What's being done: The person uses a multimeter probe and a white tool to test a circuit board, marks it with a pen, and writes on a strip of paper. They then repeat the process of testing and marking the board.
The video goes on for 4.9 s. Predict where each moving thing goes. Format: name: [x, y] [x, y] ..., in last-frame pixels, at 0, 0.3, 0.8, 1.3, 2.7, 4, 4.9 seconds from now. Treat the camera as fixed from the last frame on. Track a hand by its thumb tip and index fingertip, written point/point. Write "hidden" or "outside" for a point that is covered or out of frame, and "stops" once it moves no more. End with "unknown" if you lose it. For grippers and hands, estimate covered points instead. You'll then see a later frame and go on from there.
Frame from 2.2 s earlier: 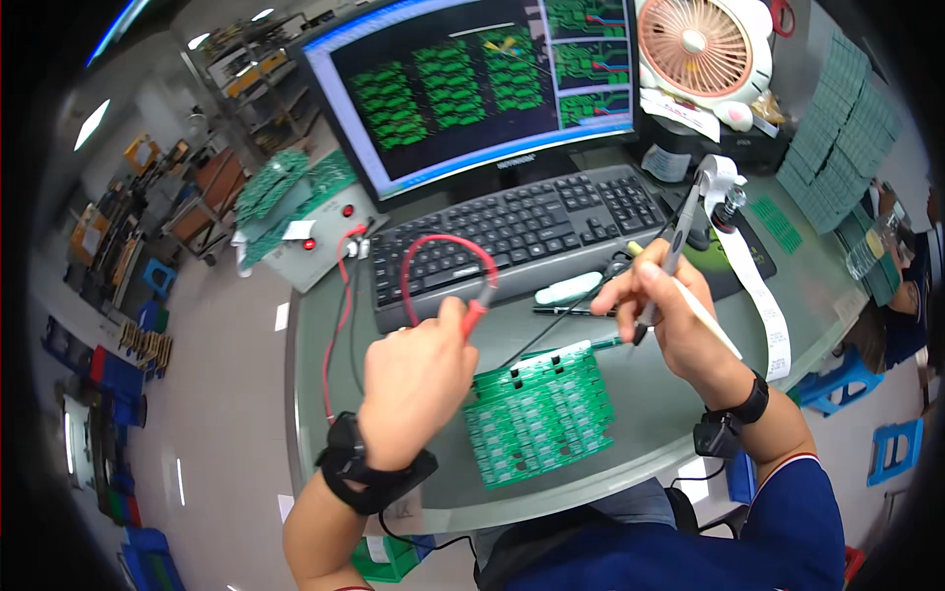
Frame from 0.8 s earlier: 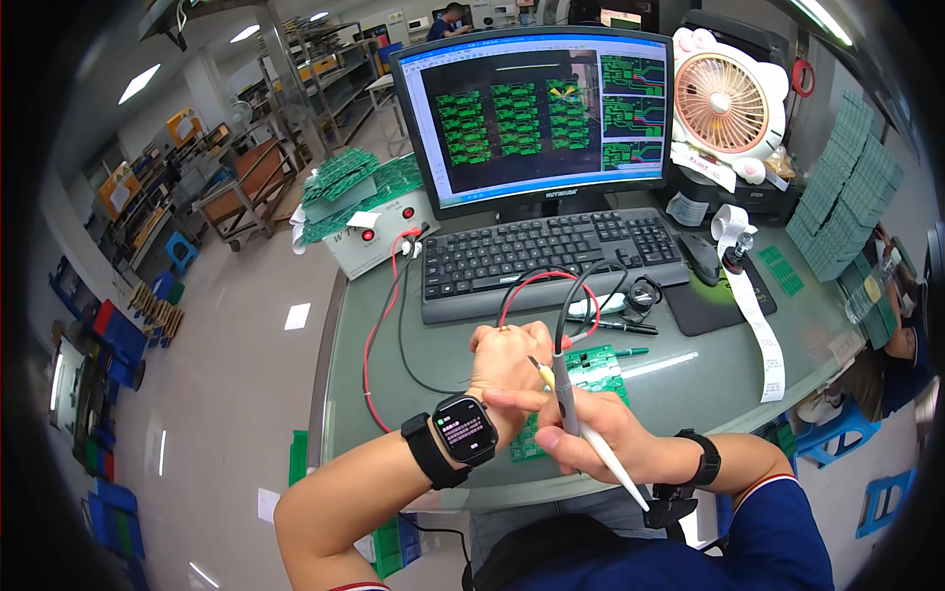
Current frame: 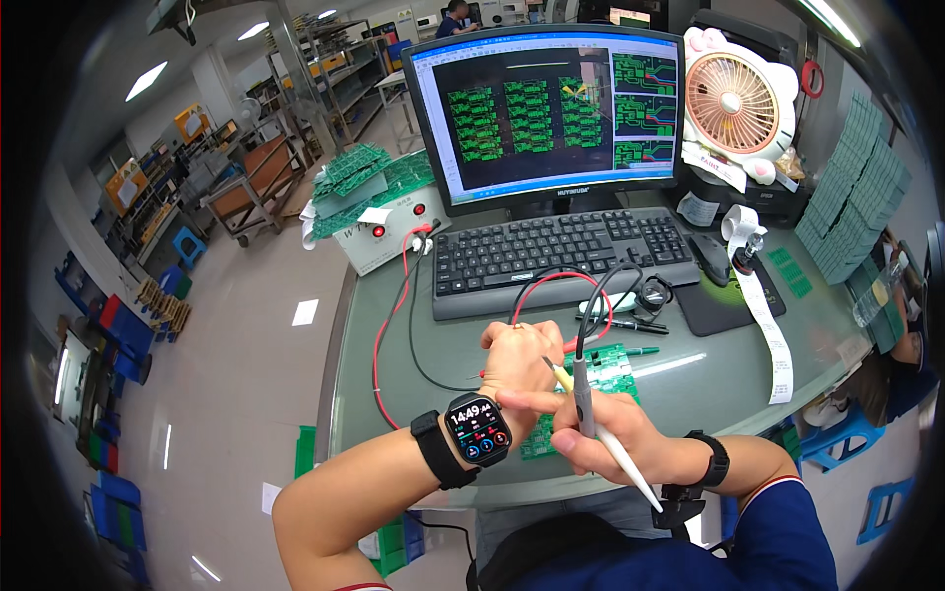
red multimeter probe: [570, 346] [569, 346] [504, 329] [545, 333] [556, 357] [527, 351] [536, 358]
grey multimeter probe: [583, 399] [582, 401] [654, 319] [659, 310] [665, 355] [518, 296] [504, 314]
white craft knife with yellow grip: [610, 443] [609, 444] [674, 366] [672, 338] [664, 371] [676, 341] [728, 273]
left hand: [550, 352]/[527, 350] [535, 356]/[526, 350] [506, 349]/[493, 347] [571, 343]/[562, 341] [582, 377]/[575, 367] [554, 372]/[553, 349] [568, 374]/[553, 355]
right hand: [554, 442]/[519, 390] [553, 442]/[565, 441] [627, 344]/[619, 353] [635, 321]/[636, 327] [622, 382]/[634, 371] [630, 323]/[615, 336] [702, 241]/[698, 247]

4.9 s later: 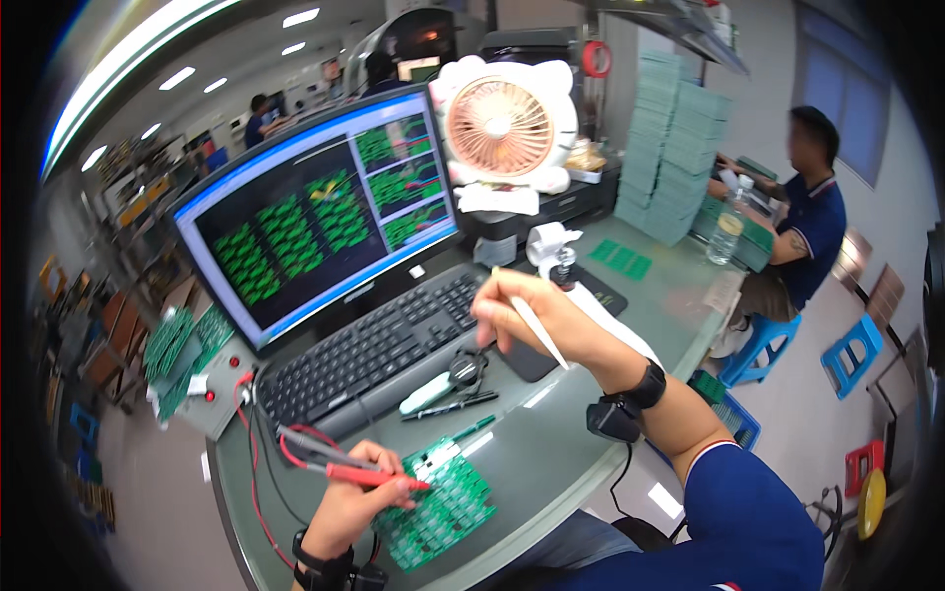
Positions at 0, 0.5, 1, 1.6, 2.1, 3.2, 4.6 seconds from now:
red multimeter probe: [375, 479] [375, 474] [375, 477] [381, 479] [368, 483] [365, 548] hidden
grey multimeter probe: [328, 451] [333, 449] [333, 450] [331, 451] [324, 463] [353, 521] hidden
white craft knife with yellow grip: [532, 321] hidden hidden [592, 178] [510, 359] [527, 340] [465, 447]
black folding magnifier loupe: [467, 369] [467, 369] [467, 369] [467, 369] [467, 369] [490, 351] [440, 455]
left hand: [412, 482]/[391, 469] [406, 481]/[388, 471] [407, 482]/[393, 474] [415, 485]/[397, 472] [400, 480]/[391, 475] [403, 542]/[442, 554] [379, 539]/[421, 555]
right hand: [488, 302]/[489, 308] [544, 185]/[573, 167] [542, 185]/[566, 172] [568, 168]/[591, 159] [470, 356]/[474, 355] [500, 341]/[508, 333] [463, 456]/[479, 459]

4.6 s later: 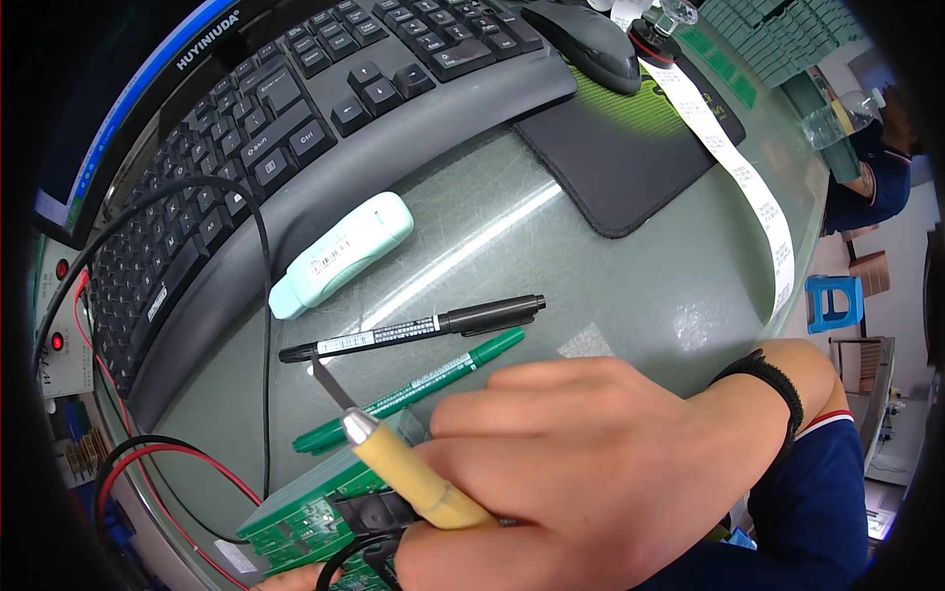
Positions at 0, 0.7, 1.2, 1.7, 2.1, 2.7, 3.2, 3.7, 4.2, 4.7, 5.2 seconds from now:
grey multimeter probe: hidden hidden hidden hidden hidden outside outside outside [516, 406] [537, 442] [545, 463]
white craft knife with yellow grip: [436, 495] [433, 509] [422, 510] [429, 498] [436, 495] [530, 479] [593, 167] outside [626, 370] [587, 475] [585, 495]
black folding magnifier loupe: [372, 544] [374, 560] [369, 562] [370, 561] [371, 558] [431, 538] [501, 153] [521, 167] stops
right hand: [441, 554]/[484, 531] [458, 548]/[449, 559] [411, 583]/[487, 543] [447, 557]/[463, 535] [462, 560]/[466, 535] [442, 518]/[446, 477] [549, 159]/[562, 150] outside [406, 461]/[466, 412] [431, 526]/[490, 473] [427, 544]/[487, 484]

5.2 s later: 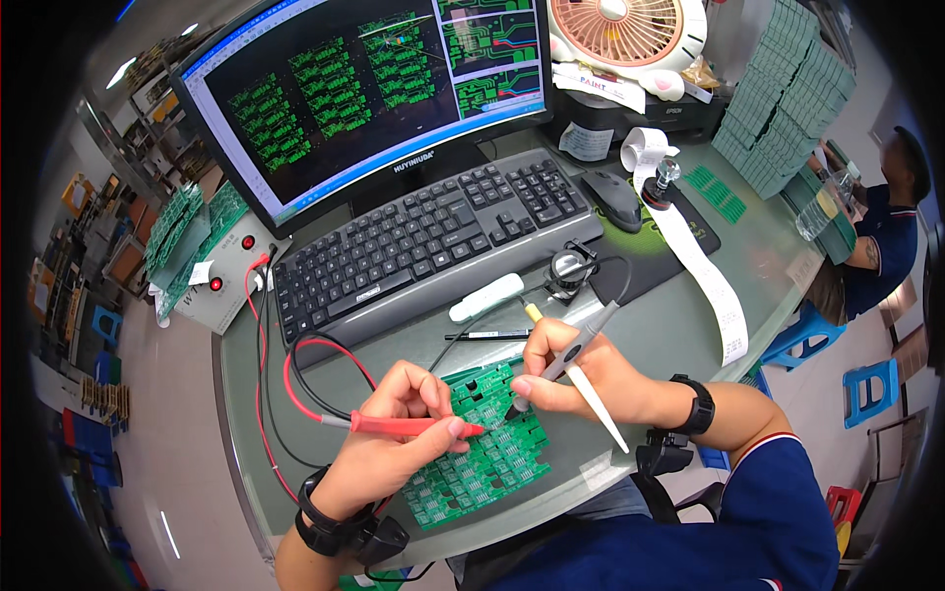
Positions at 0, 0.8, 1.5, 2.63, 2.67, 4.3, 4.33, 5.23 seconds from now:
red multimeter probe: [415, 427] [416, 427] [415, 430] [314, 383] [315, 376] [316, 390] [325, 399] [395, 418]
grey multimeter probe: [564, 359] [565, 358] [566, 363] [279, 357] [286, 348] [295, 355] [310, 366] [560, 351]
white craft knife with yellow grip: [579, 380] [578, 378] [579, 384] [597, 385] [598, 389] [590, 412] [578, 416] [592, 358]
left hand: [460, 424]/[436, 404] [461, 425]/[434, 404] [460, 426]/[433, 405] [302, 345]/[349, 337] [304, 339]/[352, 330] [304, 338]/[349, 366] [310, 345]/[355, 376] [443, 417]/[420, 398]
right hand: [515, 388]/[542, 375] [517, 386]/[543, 375] [516, 388]/[544, 379] [541, 397]/[537, 382] [541, 405]/[536, 388] [514, 395]/[516, 393] [498, 402]/[501, 396] [525, 384]/[539, 374]

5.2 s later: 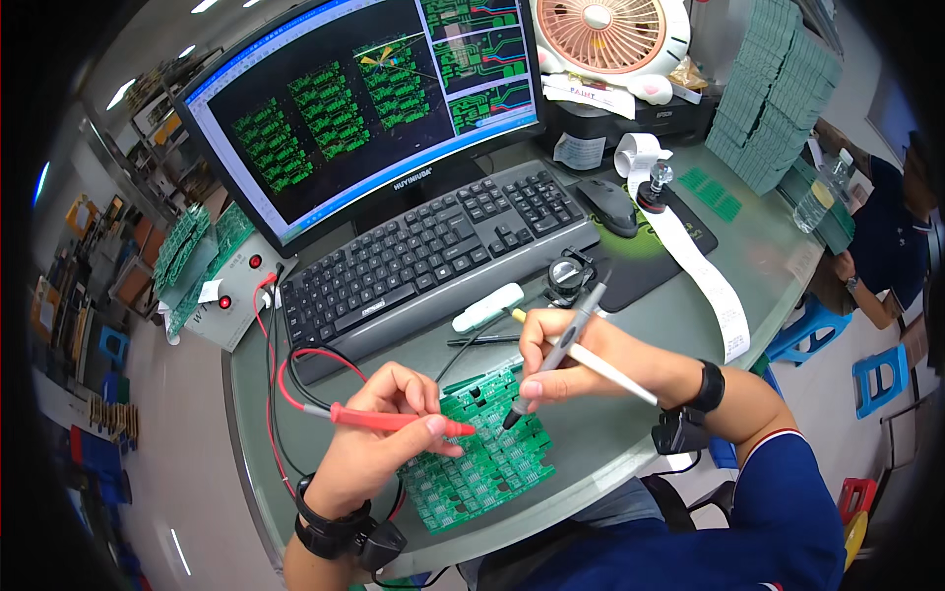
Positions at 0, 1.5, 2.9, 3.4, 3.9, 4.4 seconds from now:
red multimeter probe: [400, 424] [414, 445] [400, 512] stops
grey multimeter probe: [557, 353] [526, 357] [410, 482] stops
white craft knife with yellow grip: [588, 359] [535, 390] [595, 388] [595, 395] stops
left hand: [446, 421]/[423, 404] [470, 438]/[464, 377] [449, 513]/[499, 520] stops
right hand: [523, 386]/[537, 377] [486, 404]/[495, 374] [511, 431]/[533, 418] [512, 440]/[529, 421] stops

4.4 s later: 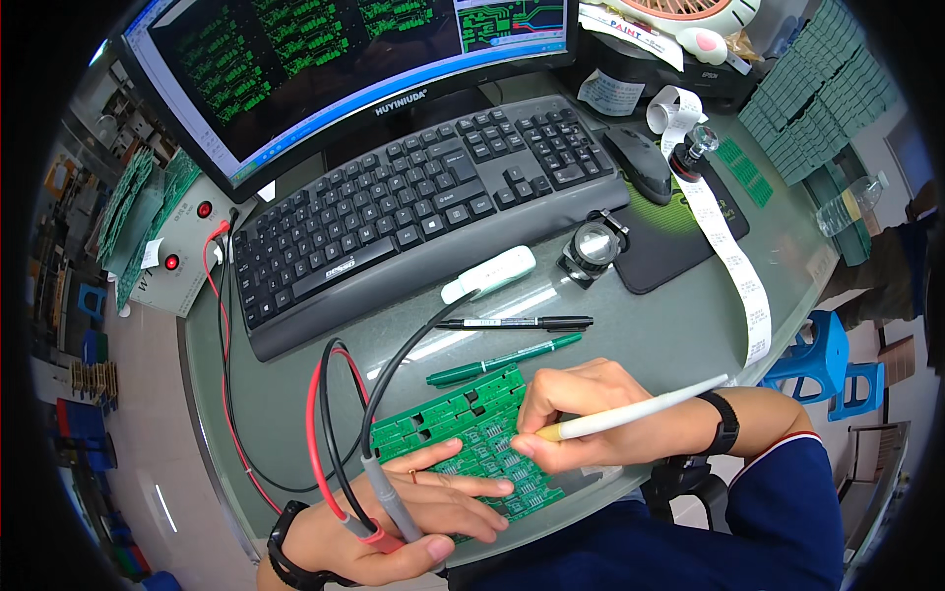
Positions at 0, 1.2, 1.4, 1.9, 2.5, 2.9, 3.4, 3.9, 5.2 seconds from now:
red multimeter probe: [387, 542] [392, 545] [382, 544] [361, 541] [326, 535] [384, 488] [396, 461] [399, 466] [400, 470]
grey multimeter probe: [393, 501] [397, 504] [386, 503] [360, 500] [318, 493] [536, 399] [593, 363] [595, 379] [607, 387]
white craft knife with yellow grip: [628, 412] [628, 408] [629, 408] [632, 412] [639, 410] [627, 404] [630, 385] [627, 393] [624, 401]
right hand: [519, 452]/[543, 432] [518, 447]/[549, 426] [519, 450]/[545, 427] [520, 447]/[548, 427] [538, 408]/[493, 403] [497, 403]/[517, 372] [545, 392]/[568, 372] [544, 408]/[571, 387] [543, 419]/[575, 398]

